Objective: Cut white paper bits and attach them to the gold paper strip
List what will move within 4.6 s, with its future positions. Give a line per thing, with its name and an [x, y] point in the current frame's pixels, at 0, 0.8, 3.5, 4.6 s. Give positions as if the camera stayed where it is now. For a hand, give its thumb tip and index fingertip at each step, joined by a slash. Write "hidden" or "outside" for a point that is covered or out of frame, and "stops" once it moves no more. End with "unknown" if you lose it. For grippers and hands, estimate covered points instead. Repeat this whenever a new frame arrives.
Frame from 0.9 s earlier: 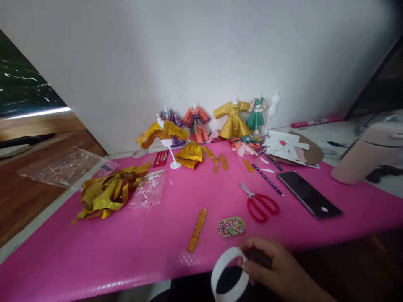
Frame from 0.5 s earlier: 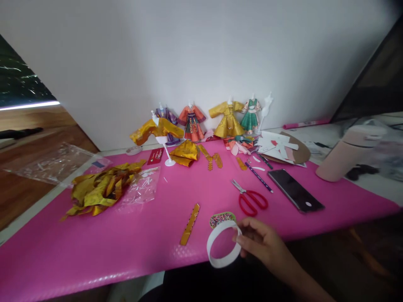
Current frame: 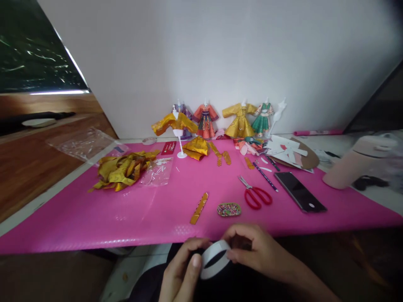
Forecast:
white tape roll: [215, 259] [216, 260] outside outside
red-handled scissors: [254, 193] [254, 193] [243, 294] outside
left hand: [203, 251]/[211, 246] [223, 276]/[223, 282] outside outside
right hand: [225, 255]/[224, 250] [236, 261]/[235, 266] outside/[233, 275] outside

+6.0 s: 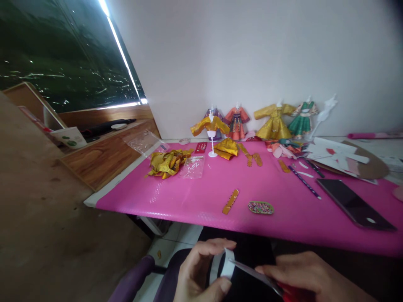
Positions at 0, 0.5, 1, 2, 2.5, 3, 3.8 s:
white tape roll: [222, 269] [221, 269] [210, 254] [196, 202] stops
red-handled scissors: hidden [278, 288] [279, 270] [283, 264] stops
left hand: [229, 286]/[224, 254] [227, 287]/[221, 253] [219, 259]/[216, 234] [234, 236]/[235, 244] [233, 240]/[235, 243] stops

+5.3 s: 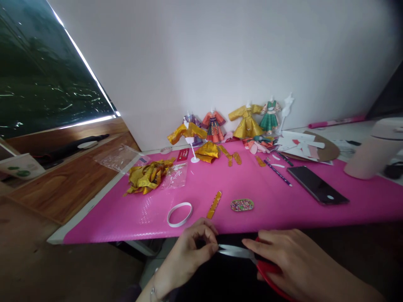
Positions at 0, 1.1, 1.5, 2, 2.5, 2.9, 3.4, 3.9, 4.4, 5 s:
red-handled scissors: [258, 262] [265, 226] [274, 201] [267, 195] stops
small white tape piece: [220, 247] [210, 240] [213, 243] [220, 264] [229, 274] [235, 275] [236, 273] [237, 262] [248, 241] [251, 229]
left hand: [219, 248]/[215, 251] [210, 240]/[207, 247] [209, 244]/[209, 252] [215, 270]/[218, 271] [223, 287]/[228, 289] [232, 286]/[231, 284] [234, 284]/[233, 282] [226, 271]/[227, 259] [159, 231]/[148, 223] [223, 190]/[222, 185]
right hand: [263, 262]/[244, 249] [269, 233]/[255, 214] [272, 205]/[270, 194] [266, 198]/[264, 198] [235, 276]/[236, 269] [239, 279]/[240, 273] [240, 267]/[243, 272] [240, 257]/[247, 264] [249, 234]/[257, 245] [253, 222]/[259, 231]

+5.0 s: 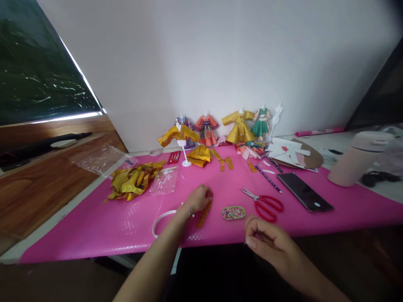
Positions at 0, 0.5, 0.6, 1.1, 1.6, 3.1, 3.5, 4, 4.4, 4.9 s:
notched gold paper strip: [205, 215] [204, 214] [203, 217] [205, 210] [215, 233] [231, 288] [233, 286] [234, 286] [234, 287] [237, 291]
small white tape piece: [244, 244] hidden hidden hidden [234, 255] [234, 270] [234, 269] [234, 270] [234, 271] hidden
left hand: [214, 197]/[213, 192] [214, 199]/[215, 193] [214, 199]/[215, 194] [210, 194]/[210, 189] [215, 218]/[213, 214] [235, 274]/[236, 287] [238, 277]/[239, 296] [236, 276]/[238, 295] [237, 276]/[239, 301] [237, 275]/[240, 301]
right hand: [246, 236]/[253, 247] [242, 235]/[249, 244] [242, 235]/[249, 244] [242, 233]/[249, 243] [237, 249]/[240, 258] [239, 269]/[243, 283] [240, 268]/[244, 282] stops

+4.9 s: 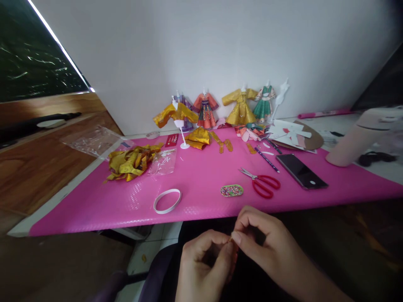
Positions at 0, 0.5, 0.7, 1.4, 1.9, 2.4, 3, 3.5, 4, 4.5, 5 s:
notched gold paper strip: [234, 252] [234, 255] [234, 255] [234, 255] [232, 258] [231, 262] [231, 260] [231, 262] [235, 257] stops
left hand: [233, 240]/[235, 260] [232, 242]/[234, 262] [232, 241]/[234, 261] [232, 241]/[235, 260] [230, 242]/[231, 258] [235, 243]/[231, 258] [237, 243]/[228, 255] [238, 245]/[228, 258] [239, 251]/[231, 254] [230, 245]/[228, 255] [236, 246]/[229, 255]
right hand: [237, 234]/[240, 244] [236, 235]/[239, 244] [237, 235]/[241, 244] [238, 235]/[241, 245] [237, 233]/[240, 243] [236, 242]/[237, 248] [237, 241]/[242, 250] [236, 247]/[239, 252] stops

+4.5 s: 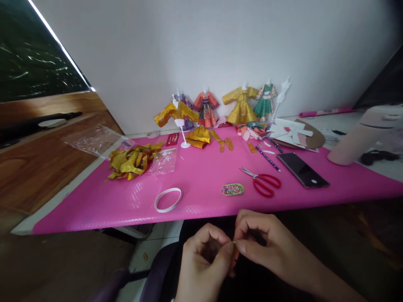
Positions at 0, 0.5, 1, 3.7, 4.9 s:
white tape roll: [168, 200] [168, 200] [168, 200] [168, 200] [153, 261]
notched gold paper strip: [235, 255] [235, 255] [235, 263] [217, 248] [176, 221]
left hand: [231, 244]/[229, 253] [237, 244]/[230, 253] [234, 246]/[229, 256] [188, 237]/[190, 242] [111, 285]/[119, 296]
right hand: [237, 245]/[240, 254] [238, 243]/[241, 252] [238, 244]/[241, 253] [220, 221]/[228, 228] [260, 180]/[260, 173]

